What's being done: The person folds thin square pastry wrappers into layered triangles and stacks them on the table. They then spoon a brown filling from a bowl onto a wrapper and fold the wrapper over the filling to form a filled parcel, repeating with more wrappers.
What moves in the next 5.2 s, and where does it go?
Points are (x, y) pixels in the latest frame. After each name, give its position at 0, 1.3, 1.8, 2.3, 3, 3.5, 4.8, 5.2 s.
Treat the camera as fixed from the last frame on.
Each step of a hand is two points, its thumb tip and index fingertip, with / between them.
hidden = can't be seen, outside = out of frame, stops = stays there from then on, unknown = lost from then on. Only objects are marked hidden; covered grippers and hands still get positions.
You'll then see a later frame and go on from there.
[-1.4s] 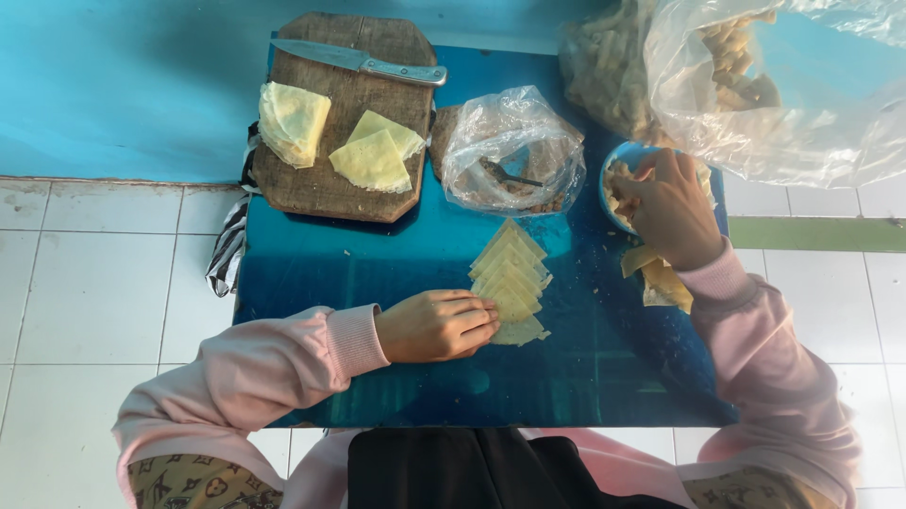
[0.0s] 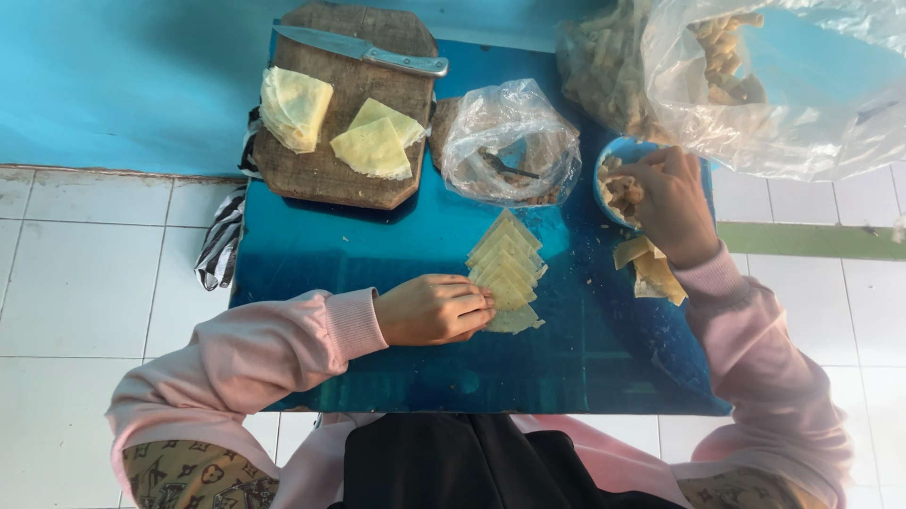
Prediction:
left hand: (477, 325)/(486, 312) (466, 324)/(480, 307) (465, 324)/(479, 307) (463, 329)/(475, 311) (468, 335)/(477, 316) (469, 346)/(476, 326) (462, 323)/(473, 304) (465, 326)/(474, 308)
right hand: (649, 195)/(615, 173) (551, 245)/(493, 234) (541, 226)/(488, 211) (554, 224)/(505, 202) (542, 307)/(490, 297) (549, 302)/(490, 302) (547, 232)/(499, 213) (534, 293)/(488, 281)

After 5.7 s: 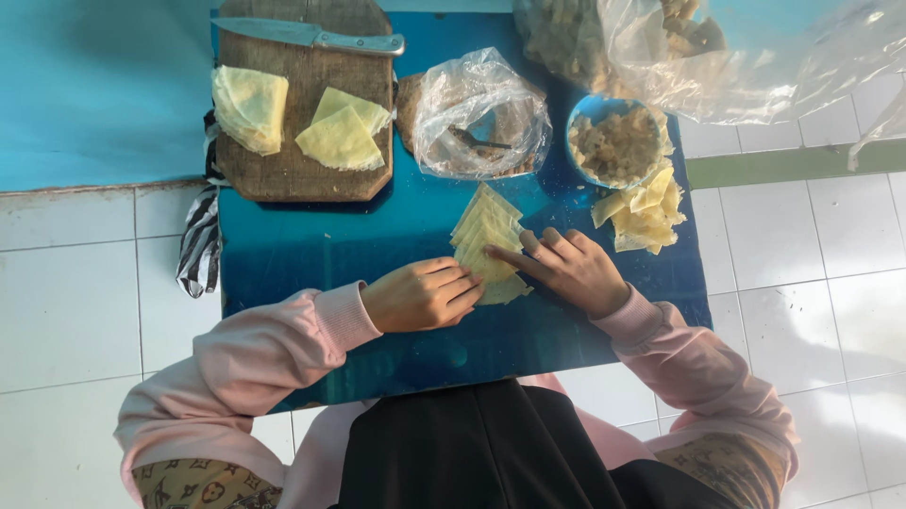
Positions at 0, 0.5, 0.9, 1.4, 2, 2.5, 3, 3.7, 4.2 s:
left hand: (465, 307)/(475, 288) (463, 297)/(474, 278) (463, 290)/(474, 270) (473, 290)/(487, 268) (483, 287)/(497, 267) (483, 291)/(497, 271) (482, 293)/(495, 274) stops
right hand: (537, 249)/(487, 245) (528, 205)/(477, 200) (533, 192)/(495, 161) (575, 198)/(633, 146) (577, 216)/(619, 167) (582, 235)/(613, 187) (632, 208)/(619, 167) (562, 211)/(632, 159) (553, 224)/(610, 179)

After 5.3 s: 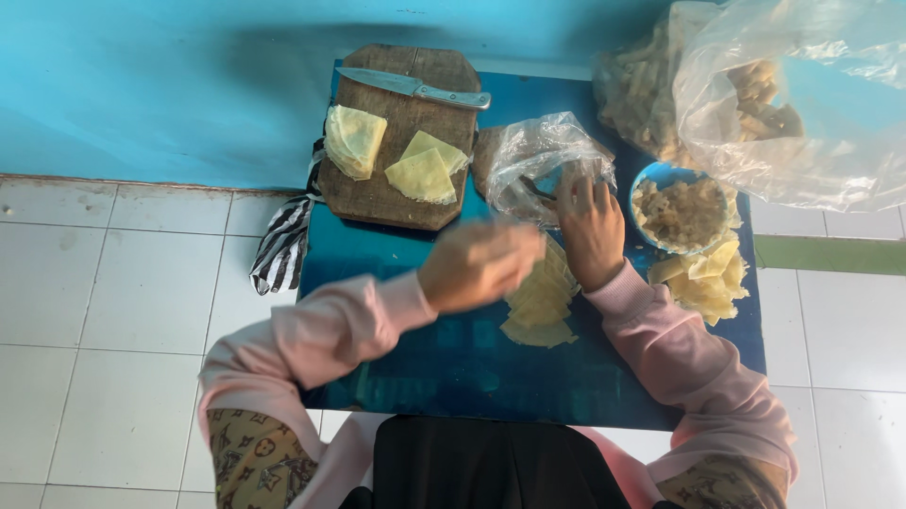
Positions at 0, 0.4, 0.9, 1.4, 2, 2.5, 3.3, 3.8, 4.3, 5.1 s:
small metal spoon: (539, 192) (563, 178) (570, 185) (556, 187) (542, 178) (552, 180) (540, 189) (570, 268) (556, 325) (552, 323)
small clear plastic bag of brown filling: (546, 168) (553, 168) (564, 174) (555, 177) (545, 170) (536, 168) (528, 172) stops
left hand: (524, 267)/(537, 252) (534, 136)/(527, 130) (539, 162)/(558, 118) (537, 216)/(520, 164) (506, 184)/(511, 138) (499, 228)/(515, 194) (500, 276)/(512, 271) (510, 339)/(524, 327) (525, 334)/(533, 326) (533, 336)/(531, 330)
right hand: (573, 205)/(568, 170) (591, 221)/(591, 192) (605, 230)/(602, 196) (578, 223)/(579, 212) (563, 214)/(565, 199) (572, 211)/(571, 184) (555, 198)/(551, 188) (603, 292)/(599, 280) (596, 351)/(589, 335) (601, 372)/(588, 338)

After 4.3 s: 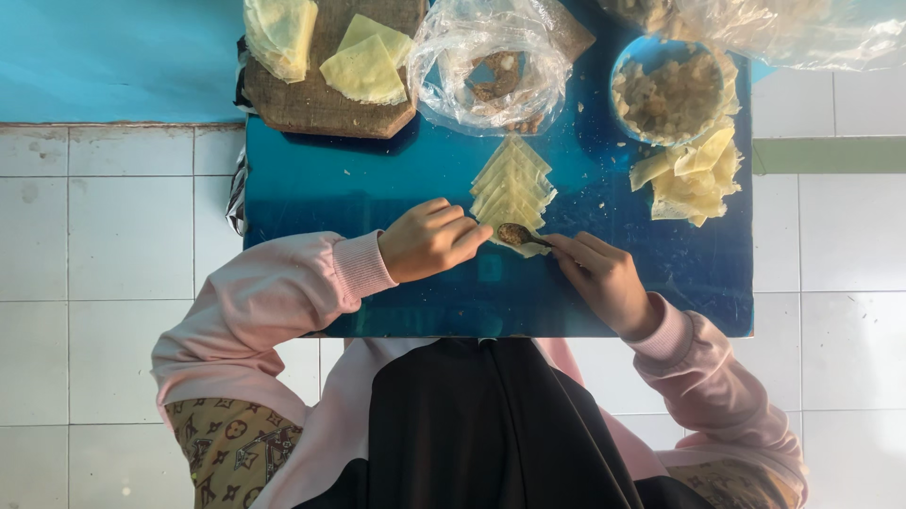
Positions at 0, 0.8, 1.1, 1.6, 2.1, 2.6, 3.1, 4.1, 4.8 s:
small metal spoon: (529, 238) (522, 236) (523, 236) (526, 234) (563, 205) (547, 76) (502, 56) (494, 69) (531, 212)
left hand: (476, 240)/(482, 230) (484, 241)/(480, 234) (482, 245)/(482, 238) (486, 242)/(490, 234) (496, 232)/(510, 223) (493, 239)/(510, 227) (484, 231)/(497, 221) (471, 229)/(486, 219) (478, 242)/(478, 234)
right hand: (557, 254)/(549, 236) (561, 276)/(544, 237) (564, 266)/(546, 238) (556, 241)/(547, 228) (605, 208)/(591, 192) (593, 113)/(577, 58) (535, 90)/(520, 39) (510, 75)/(505, 55) (560, 218)/(549, 204)

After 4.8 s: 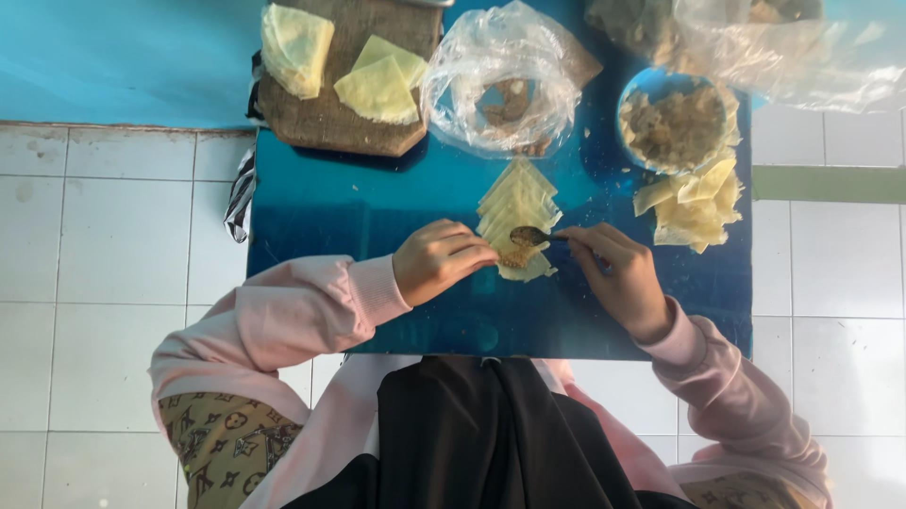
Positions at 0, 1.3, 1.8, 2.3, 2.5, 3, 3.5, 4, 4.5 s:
small metal spoon: (541, 236) (527, 257) (514, 119) (510, 109) stops
left hand: (489, 265)/(490, 258) (482, 259)/(490, 249) (475, 256)/(493, 249) (489, 252)/(509, 239) (501, 256)/(511, 236) (498, 260)/(505, 246) (487, 254)/(500, 245) (489, 257)/(503, 247) (491, 254)/(509, 244)
right hand: (572, 245)/(562, 231) (570, 278)/(550, 252) (531, 137)/(535, 120) (563, 271)/(553, 246) (567, 263)/(551, 248) (547, 258)/(536, 240) (527, 251)/(521, 233) (535, 260)/(520, 243) (536, 260)/(520, 243)

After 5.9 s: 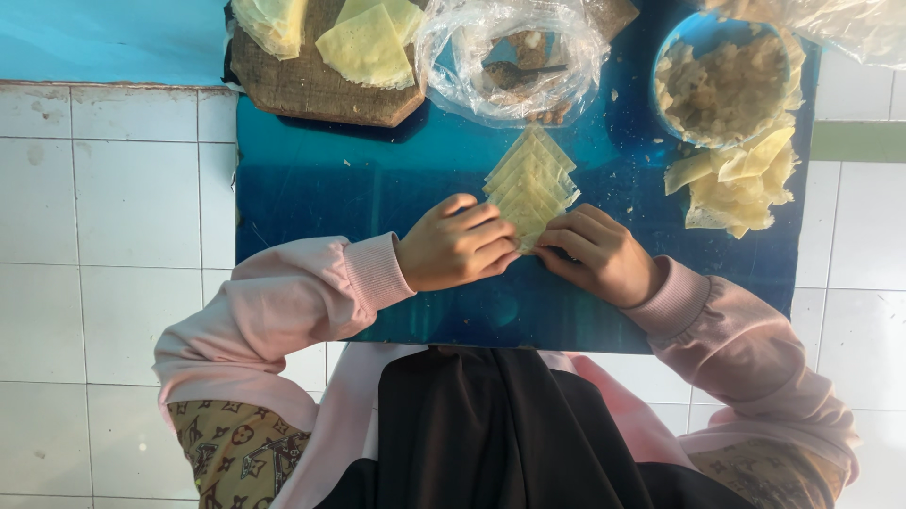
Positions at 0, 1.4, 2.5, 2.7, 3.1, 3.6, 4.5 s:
thin yellow pastry wrapper: (525, 245) (523, 240) (524, 234) (529, 232) (529, 226) (526, 217) (527, 218)
left hand: (513, 253)/(505, 247) (499, 247)/(506, 237) (510, 242)/(491, 233) (517, 235)/(513, 228) (519, 248)/(509, 227) (519, 222)/(513, 215) (519, 230)/(508, 217)
right hand: (540, 256)/(543, 241) (542, 257)/(537, 240) (548, 246)/(536, 232) (542, 251)/(538, 233) (541, 242)/(539, 227) (547, 227)/(537, 213) (541, 235)/(536, 215)

